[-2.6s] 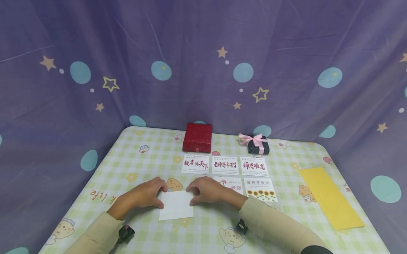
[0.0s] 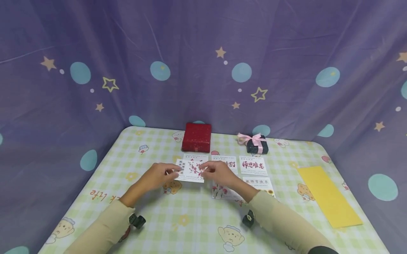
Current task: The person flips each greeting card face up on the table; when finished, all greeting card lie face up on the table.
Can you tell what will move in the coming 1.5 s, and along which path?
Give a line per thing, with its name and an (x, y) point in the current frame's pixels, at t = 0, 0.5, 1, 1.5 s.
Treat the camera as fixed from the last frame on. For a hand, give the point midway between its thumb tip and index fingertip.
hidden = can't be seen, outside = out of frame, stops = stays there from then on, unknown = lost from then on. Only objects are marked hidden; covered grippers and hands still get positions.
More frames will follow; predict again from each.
white greeting card with red blossom print: (190, 170) (193, 181) (196, 184) (195, 185)
left hand: (176, 173) (180, 180) (183, 184) (181, 184)
right hand: (195, 171) (196, 180) (197, 183) (195, 185)

